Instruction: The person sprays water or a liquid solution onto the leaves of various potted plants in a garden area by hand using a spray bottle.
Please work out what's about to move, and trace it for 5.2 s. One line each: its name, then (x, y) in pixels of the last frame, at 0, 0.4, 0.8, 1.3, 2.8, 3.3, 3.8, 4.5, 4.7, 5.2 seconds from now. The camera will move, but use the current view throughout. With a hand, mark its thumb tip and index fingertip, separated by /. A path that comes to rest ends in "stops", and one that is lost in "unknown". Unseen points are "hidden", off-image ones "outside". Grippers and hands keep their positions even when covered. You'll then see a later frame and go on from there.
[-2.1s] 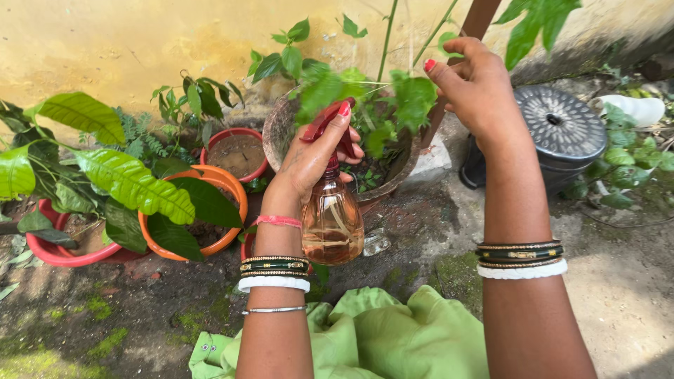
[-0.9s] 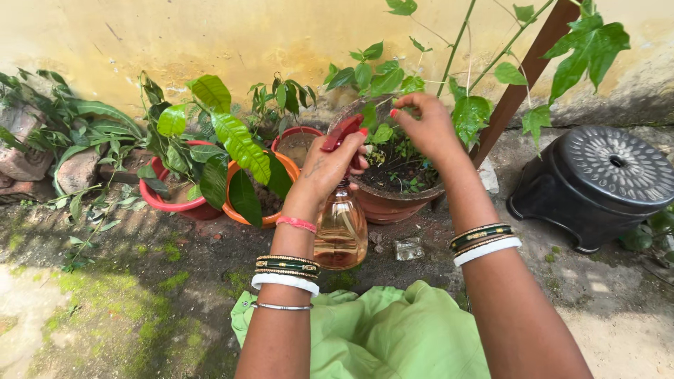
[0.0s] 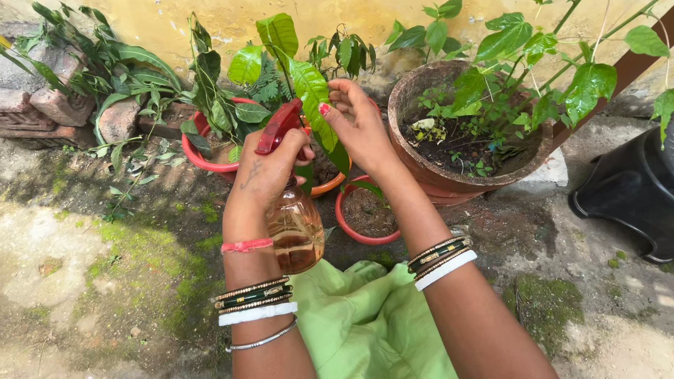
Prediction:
amber spray bottle with red trigger: (292, 205) (272, 214) (274, 220) (286, 220) (279, 209) (313, 216) (303, 213) (295, 226) (291, 228) (285, 227)
left hand: (302, 132)/(308, 137) (281, 142)/(288, 153) (287, 136)/(291, 150) (298, 137)/(302, 153) (278, 144)/(274, 148) (307, 159)/(304, 161) (298, 164)/(295, 164) (310, 180)/(312, 182) (306, 179)/(308, 186) (292, 180)/(293, 181)
right hand: (326, 112)/(331, 86) (309, 114)/(315, 86) (299, 126)/(299, 107) (309, 126)/(306, 115) (341, 151)/(340, 138) (329, 136)/(339, 117) (319, 154)/(316, 145) (319, 158)/(316, 148) (320, 160)/(316, 149) (323, 156)/(329, 151)

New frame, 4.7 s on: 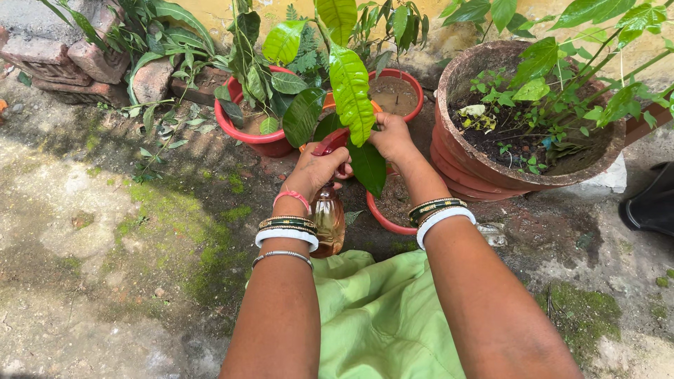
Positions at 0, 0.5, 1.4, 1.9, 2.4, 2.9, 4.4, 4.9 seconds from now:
amber spray bottle with red trigger: (326, 202) (319, 201) (318, 198) (313, 205) (312, 204) (305, 207) stops
left hand: (348, 152)/(348, 160) (331, 152)/(332, 153) (330, 146)/(331, 150) (329, 158)/(330, 161) (330, 160)/(331, 163) (319, 161)/(311, 154) (308, 152)/(295, 147) (312, 155)/(302, 149)
right hand: (360, 135)/(357, 123) (365, 130)/(372, 126) (336, 131)/(338, 121) (346, 133)/(339, 120) (347, 135)/(341, 121) (338, 112)/(339, 106) (339, 109)/(337, 99) (344, 106)/(339, 98)

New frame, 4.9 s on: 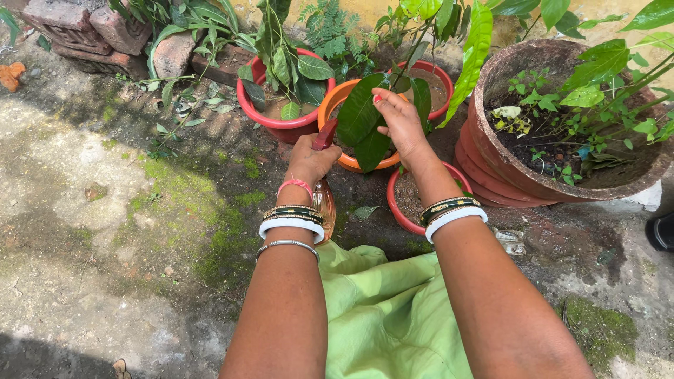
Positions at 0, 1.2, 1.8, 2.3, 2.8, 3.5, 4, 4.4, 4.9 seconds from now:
amber spray bottle with red trigger: (322, 195) (331, 153) (345, 145) (359, 152) (371, 146) (365, 133) (341, 118) (317, 117) (318, 117)
left hand: (338, 147)/(327, 139) (343, 82)/(341, 81) (381, 74)/(381, 77) (402, 88)/(404, 94) (416, 78)/(422, 76) (395, 56)/(394, 52) (349, 29)/(347, 25) (317, 24)/(313, 15) (332, 30)/(331, 28)
right hand: (379, 100)/(373, 91) (508, 90)/(501, 88) (410, 60)/(408, 41) (419, 60)/(415, 53) (430, 57)/(424, 48) (449, 21)/outside (404, 13)/outside outside/(394, 5) (392, 19)/(385, 43)

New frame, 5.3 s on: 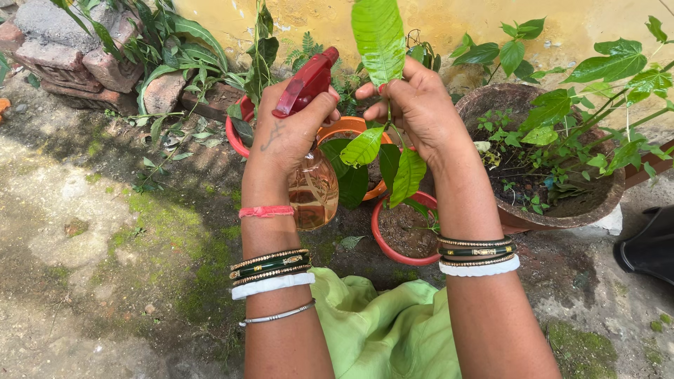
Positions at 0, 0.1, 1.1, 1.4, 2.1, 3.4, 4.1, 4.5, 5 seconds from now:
amber spray bottle with red trigger: (312, 166) (315, 169) (316, 176) (320, 174) (358, 168) (509, 204) (515, 214) (521, 224) (523, 231)
left hand: (334, 94)/(335, 96) (336, 96)/(339, 99) (340, 105)/(343, 110) (343, 101)/(345, 102) (394, 95)/(406, 75) (589, 167)/(550, 94) (481, 112)/(486, 122) (472, 112)/(492, 115) (464, 111)/(500, 115)
right hand: (381, 85)/(371, 68) (380, 86)/(370, 69) (386, 90)/(372, 76) (386, 83)/(376, 78) (466, 67)/(455, 56) (502, 153)/(559, 102) (523, 156)/(529, 135) (521, 161)/(523, 148) (516, 168)/(520, 151)

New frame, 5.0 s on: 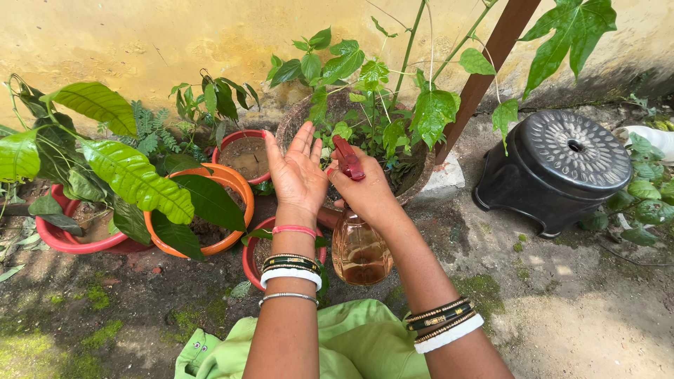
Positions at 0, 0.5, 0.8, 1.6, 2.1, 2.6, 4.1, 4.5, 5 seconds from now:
amber spray bottle with red trigger: (358, 225) (360, 209) (375, 198) (380, 212) (386, 216) (421, 221) (443, 228) (440, 229) (478, 202)
left hand: (262, 136)/(312, 123) (265, 131)/(291, 123) (269, 131)/(293, 125) (261, 123)/(289, 114) (322, 132)/(336, 134) (384, 141)/(396, 138) (395, 117)/(409, 122) (395, 114)/(406, 112) (399, 113)/(408, 111)
right hand: (329, 172)/(331, 153) (339, 157)/(345, 135) (360, 141)/(369, 125) (352, 157)/(358, 133) (361, 164)/(367, 141) (404, 172)/(406, 155) (421, 182)/(420, 160) (422, 182)/(423, 157) (477, 150)/(480, 123)

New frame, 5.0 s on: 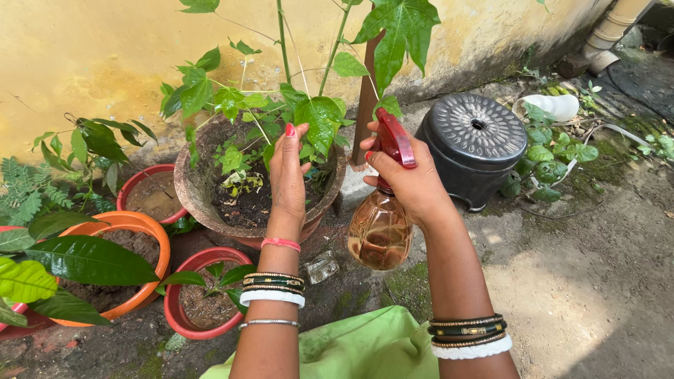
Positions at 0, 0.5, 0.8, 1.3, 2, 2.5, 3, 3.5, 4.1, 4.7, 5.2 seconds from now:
amber spray bottle with red trigger: (383, 204) (427, 160) (432, 153) (422, 155) (419, 170) (396, 180) (413, 175) (450, 158) (426, 89) (411, 60) (431, 80)
left hand: (286, 131)/(304, 124) (322, 135)/(315, 135) (354, 47)/(323, 32) outside/(382, 4) (331, 33)/(324, 27) (323, 47)/(320, 45) (323, 72)/(316, 63) (322, 64)/(319, 54) outside outside outside
right hand: (370, 154)/(370, 126) (421, 100)/(428, 70) (424, 90)/(434, 60) (406, 89)/(414, 60) (388, 108)/(388, 83) (357, 125)/(350, 95) (382, 119)/(377, 96) (416, 89)/(416, 57) outside outside outside

